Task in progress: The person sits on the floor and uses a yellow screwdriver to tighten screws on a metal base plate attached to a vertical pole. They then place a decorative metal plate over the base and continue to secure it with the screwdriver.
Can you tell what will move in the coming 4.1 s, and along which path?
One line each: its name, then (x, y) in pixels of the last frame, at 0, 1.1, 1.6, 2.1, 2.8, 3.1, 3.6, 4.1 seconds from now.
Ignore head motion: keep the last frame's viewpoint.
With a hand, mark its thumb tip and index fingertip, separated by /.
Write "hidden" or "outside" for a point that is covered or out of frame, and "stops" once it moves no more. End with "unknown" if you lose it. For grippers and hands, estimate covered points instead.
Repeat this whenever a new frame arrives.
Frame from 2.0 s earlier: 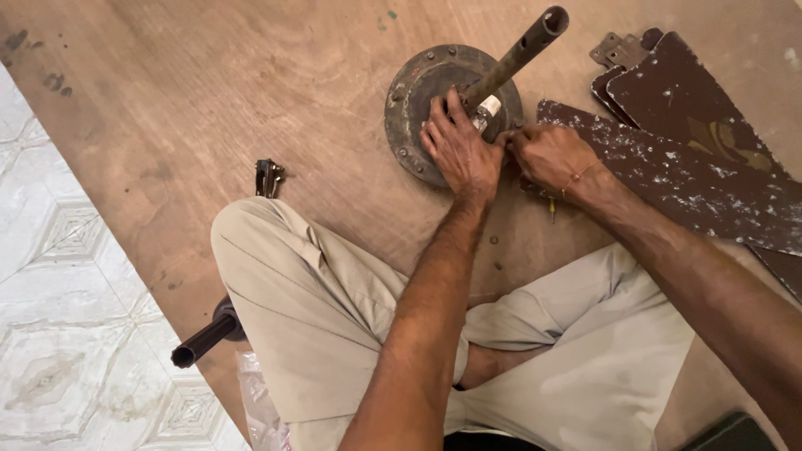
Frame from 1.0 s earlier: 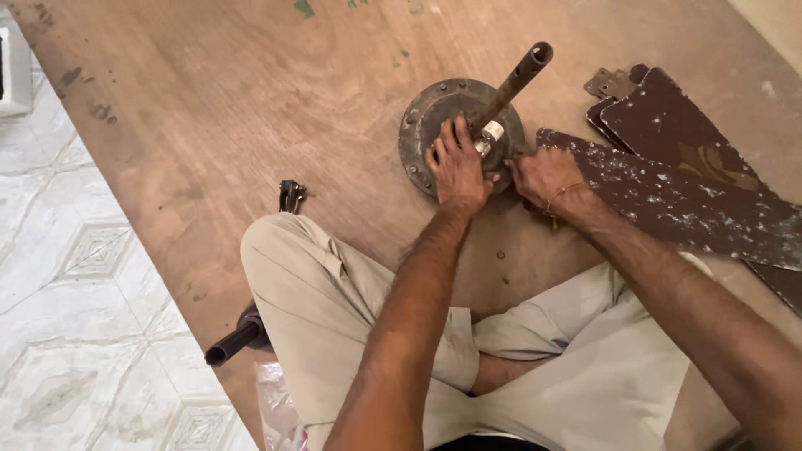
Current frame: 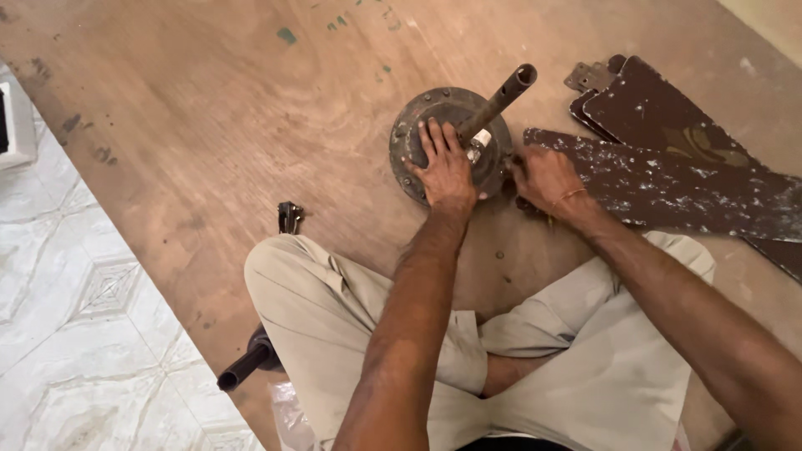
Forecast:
right hand: (509, 169)/(515, 163) (501, 173)/(510, 165) (504, 176)/(511, 165) (506, 176)/(511, 164) (514, 152)/(516, 149) (514, 162)/(516, 151) (529, 174)/(544, 175) (545, 231)/(548, 230)

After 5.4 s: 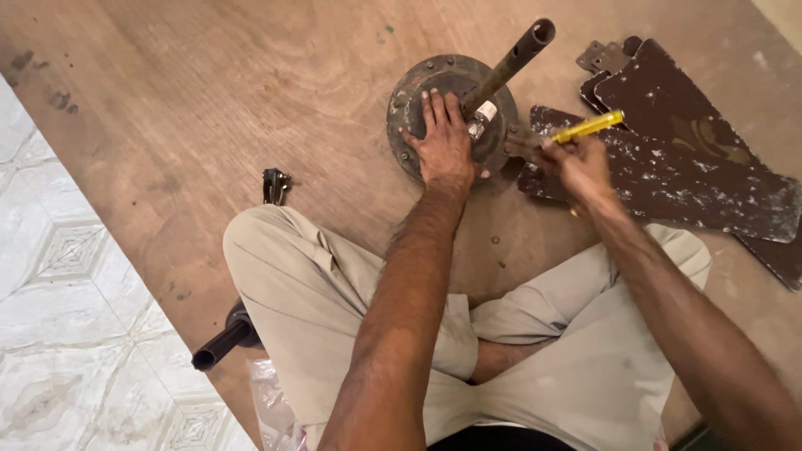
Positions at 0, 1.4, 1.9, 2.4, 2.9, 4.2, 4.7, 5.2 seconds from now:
yellow screwdriver: (580, 129) (536, 97) (526, 99) (535, 106) (531, 111) stops
right hand: (547, 143)/(544, 139) (523, 121)/(572, 69) (517, 124)/(546, 70) (536, 103)/(555, 86) (521, 112)/(535, 81) (530, 113)/(542, 86) (528, 113)/(540, 87) (528, 111)/(534, 88)

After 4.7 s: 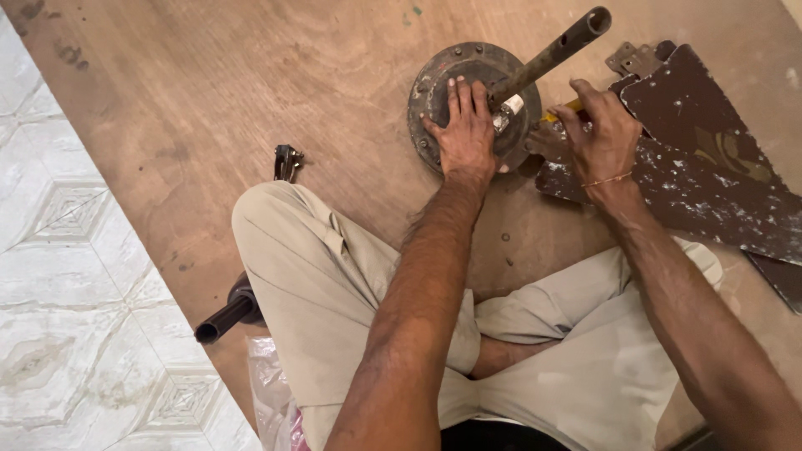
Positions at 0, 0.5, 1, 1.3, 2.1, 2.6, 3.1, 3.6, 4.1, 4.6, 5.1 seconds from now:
yellow screwdriver: (561, 111) (562, 110) (564, 113) (563, 111) (561, 112) (557, 108) (559, 112) (560, 107) (568, 108) (582, 131) (579, 125)
right hand: (558, 110)/(575, 84) (560, 107)/(569, 84) (558, 102)/(574, 83) (568, 107)/(575, 84) (549, 105)/(574, 85) (553, 111)/(558, 84) (560, 105)/(574, 70) (557, 99)/(564, 81) (562, 102)/(577, 85) (581, 119)/(569, 127) (572, 118)/(567, 121)

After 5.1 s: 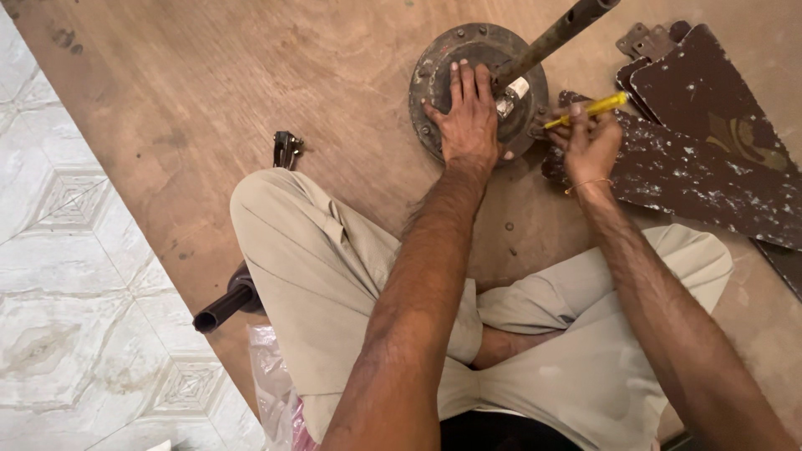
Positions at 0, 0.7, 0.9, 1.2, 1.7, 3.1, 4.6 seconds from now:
round metal fan motor with pole: (477, 94) (478, 93) (478, 90) (478, 93) (476, 93) (475, 92) (500, 118)
brown paint-speckled fan blade: (689, 175) (689, 175) (689, 175) (689, 175) (689, 175) (689, 175) (763, 210)
yellow screwdriver: (583, 111) (554, 121) (563, 120) (562, 125) (564, 118) (556, 113) (563, 118)
left hand: (509, 155)/(478, 63) (505, 151)/(478, 64) (505, 149)/(477, 63) (503, 149)/(478, 63) (507, 154)/(477, 65) (501, 149)/(475, 64) (587, 27)/(560, 37)
right hand: (576, 104)/(571, 108) (554, 117)/(568, 93) (567, 115)/(584, 93) (565, 120)/(582, 88) (558, 117)/(582, 83) (561, 106)/(566, 91) (554, 123)/(575, 99)

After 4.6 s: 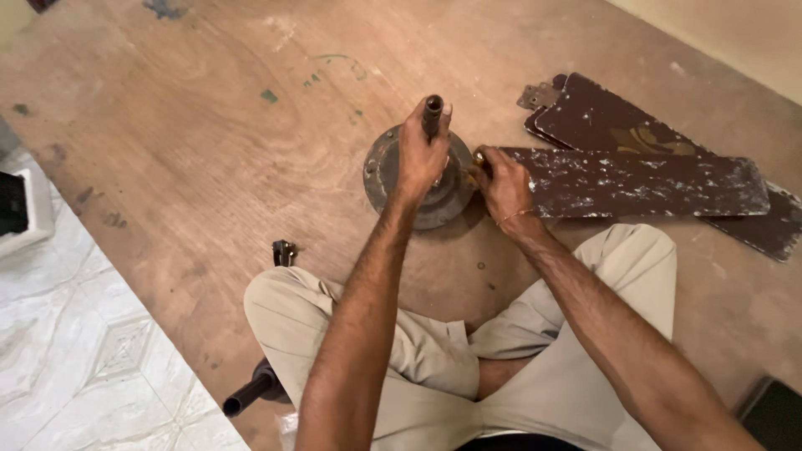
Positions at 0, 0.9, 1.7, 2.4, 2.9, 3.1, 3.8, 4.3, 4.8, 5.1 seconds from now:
round metal fan motor with pole: (419, 177) (411, 182) (401, 175) (403, 167) stops
brown paint-speckled fan blade: (623, 183) (607, 86) (452, 52) (399, 76) stops
yellow screwdriver: (476, 163) (467, 150) (436, 118) (493, 137) (485, 166) (490, 165) (488, 156) (480, 159) (499, 168) (490, 162)
left hand: (448, 101)/(440, 112) (418, 132)/(415, 126) (415, 109)/(411, 109) (418, 113)/(395, 92) (408, 138)/(391, 107) (405, 136)/(390, 105) (409, 134)/(394, 105) stops
right hand: (471, 168)/(479, 147) (460, 156)/(466, 137) (436, 125)/(431, 113) (511, 122)/(500, 133) (489, 154)/(495, 152) (496, 154)/(497, 154) (485, 145)/(498, 145) (470, 157)/(492, 140) (493, 160)/(516, 160) (479, 156)/(508, 151)

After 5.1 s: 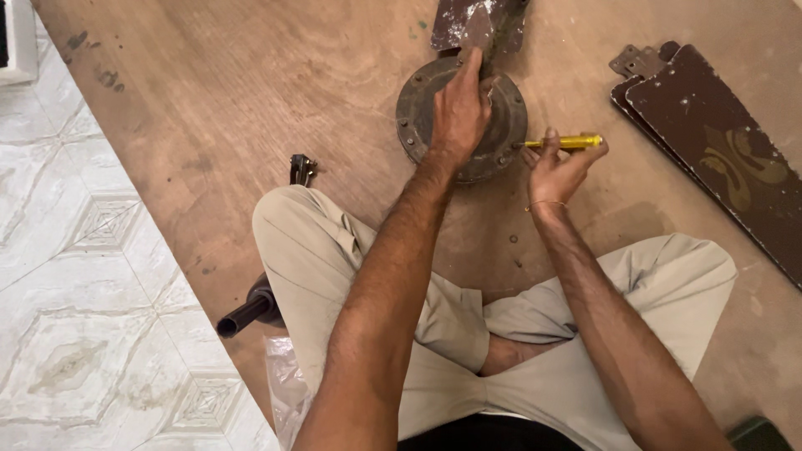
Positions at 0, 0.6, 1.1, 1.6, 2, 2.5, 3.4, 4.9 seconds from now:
yellow screwdriver: (560, 143) (533, 122) (525, 126) (528, 135) (530, 134) (529, 136) (533, 129) (529, 135)
right hand: (551, 133)/(583, 134) (527, 135)/(538, 91) (532, 127)/(526, 102) (535, 132)/(535, 110) (534, 125)/(538, 110) (535, 124)/(539, 111) (549, 122)/(549, 101) (544, 130)/(536, 108)

